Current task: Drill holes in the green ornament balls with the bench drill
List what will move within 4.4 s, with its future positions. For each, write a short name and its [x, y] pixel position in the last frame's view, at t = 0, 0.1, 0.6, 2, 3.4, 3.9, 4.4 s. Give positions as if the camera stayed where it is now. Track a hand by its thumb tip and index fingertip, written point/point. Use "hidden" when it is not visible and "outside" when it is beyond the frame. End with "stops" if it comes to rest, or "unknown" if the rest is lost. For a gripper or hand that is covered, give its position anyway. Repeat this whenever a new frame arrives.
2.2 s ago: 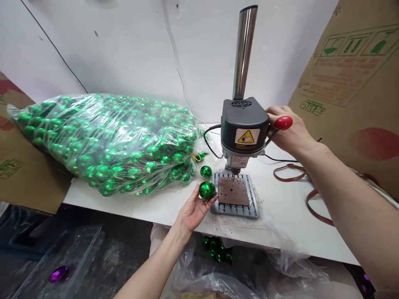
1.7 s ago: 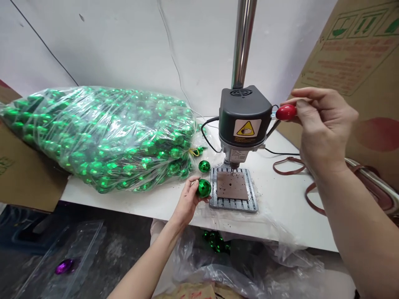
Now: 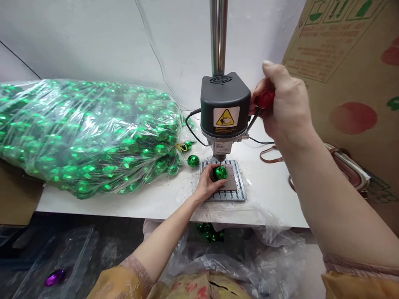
drill feed lever with red knob: [259, 108] [260, 108] [248, 137] [248, 131] stops
green ornament ball: [193, 161] [193, 161] [193, 161] [193, 161] [206, 169] [215, 169] [219, 172]
left hand: [228, 179]/[220, 166] [228, 179]/[220, 166] [228, 180]/[220, 166] [225, 179]/[215, 168] [206, 164]/[202, 161] [215, 167]/[209, 162] [223, 175]/[217, 166]
right hand: [258, 65]/[257, 88] [253, 63]/[259, 89] [267, 110]/[273, 150] [253, 91]/[266, 124] [260, 85]/[270, 122] stops

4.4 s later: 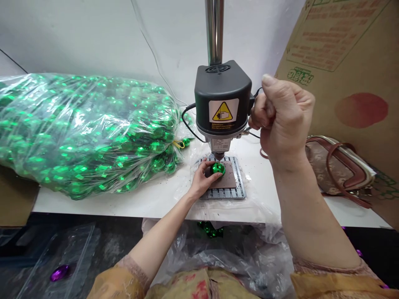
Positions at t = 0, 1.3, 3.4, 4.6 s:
drill feed lever with red knob: [249, 127] [249, 135] [247, 127] [249, 129]
green ornament ball: [185, 143] [185, 143] hidden [215, 168]
left hand: [222, 172]/[216, 164] [224, 173]/[218, 165] [202, 139]/[198, 140] [219, 171]/[214, 162]
right hand: [259, 73]/[272, 116] [253, 145]/[270, 164] [259, 85]/[272, 119] [269, 75]/[272, 118]

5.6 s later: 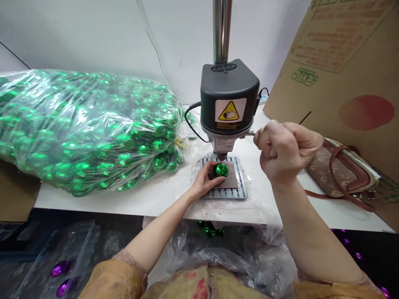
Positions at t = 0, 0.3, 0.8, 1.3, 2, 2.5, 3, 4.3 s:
drill feed lever with red knob: [252, 134] [252, 135] [252, 137] [252, 133] [251, 130] [251, 125] [252, 127] [255, 131]
left hand: [226, 177]/[219, 164] [226, 177]/[219, 164] [226, 177]/[219, 165] [226, 176]/[219, 164] [209, 216]/[215, 214] unknown
right hand: [268, 123]/[278, 154] [266, 139]/[280, 161] [260, 154]/[275, 169] [267, 113]/[278, 146] [265, 89]/[280, 127] [269, 93]/[280, 129] [272, 89]/[281, 129] [277, 85]/[281, 127]

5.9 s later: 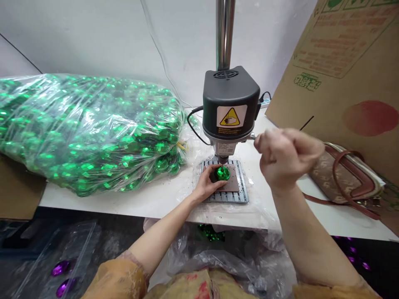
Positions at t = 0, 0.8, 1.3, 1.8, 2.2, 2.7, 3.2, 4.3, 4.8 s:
green ornament ball: hidden hidden hidden [196, 146] [198, 167] [210, 173] [217, 172] [222, 173] [223, 174]
left hand: [229, 181]/[221, 167] [204, 184]/[213, 182] unknown
right hand: [265, 130]/[276, 159] [269, 92]/[280, 124] [266, 89]/[281, 125] [271, 87]/[279, 125] [269, 87]/[280, 126] [271, 89]/[281, 124] [285, 79]/[279, 122] [286, 81]/[280, 122] [269, 136]/[282, 162]

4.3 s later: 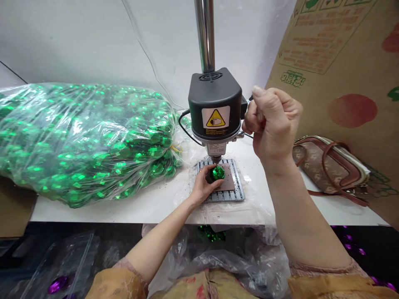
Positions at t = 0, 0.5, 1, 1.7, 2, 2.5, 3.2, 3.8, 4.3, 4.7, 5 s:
green ornament ball: [218, 173] [219, 174] [218, 173] [218, 174] [217, 196] hidden hidden hidden hidden hidden hidden
green ornament ball: hidden hidden hidden hidden hidden [175, 148] [189, 150] [204, 170] [211, 173] [211, 174] [214, 174]
left hand: [223, 180]/[216, 167] [224, 180]/[216, 167] [223, 180]/[216, 167] [223, 179]/[216, 166] [226, 203]/[216, 189] [207, 216]/[215, 215] [191, 146]/[194, 144] [211, 171]/[207, 161] [218, 178]/[211, 163] [223, 177]/[214, 166] [225, 178]/[214, 167]
right hand: [263, 82]/[264, 120] [254, 134]/[270, 159] [252, 149]/[265, 166] [252, 136]/[266, 161] [249, 85]/[263, 117] [251, 90]/[262, 120] [254, 89]/[265, 122] [251, 86]/[265, 119] [254, 82]/[265, 119] [253, 85]/[265, 121] [254, 81]/[267, 120]

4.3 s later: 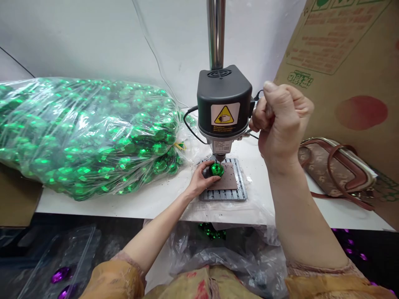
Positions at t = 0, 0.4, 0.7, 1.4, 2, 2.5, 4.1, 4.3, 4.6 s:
drill feed lever with red knob: [250, 130] [250, 131] [250, 130] [248, 135] [249, 136] [249, 141] [245, 132] stops
right hand: [266, 78]/[274, 117] [264, 81]/[274, 118] [266, 77]/[276, 118] [265, 129]/[276, 158] [259, 151]/[271, 168] [252, 157]/[267, 174] [258, 104]/[272, 137] [255, 106]/[272, 137] [260, 103]/[272, 137]

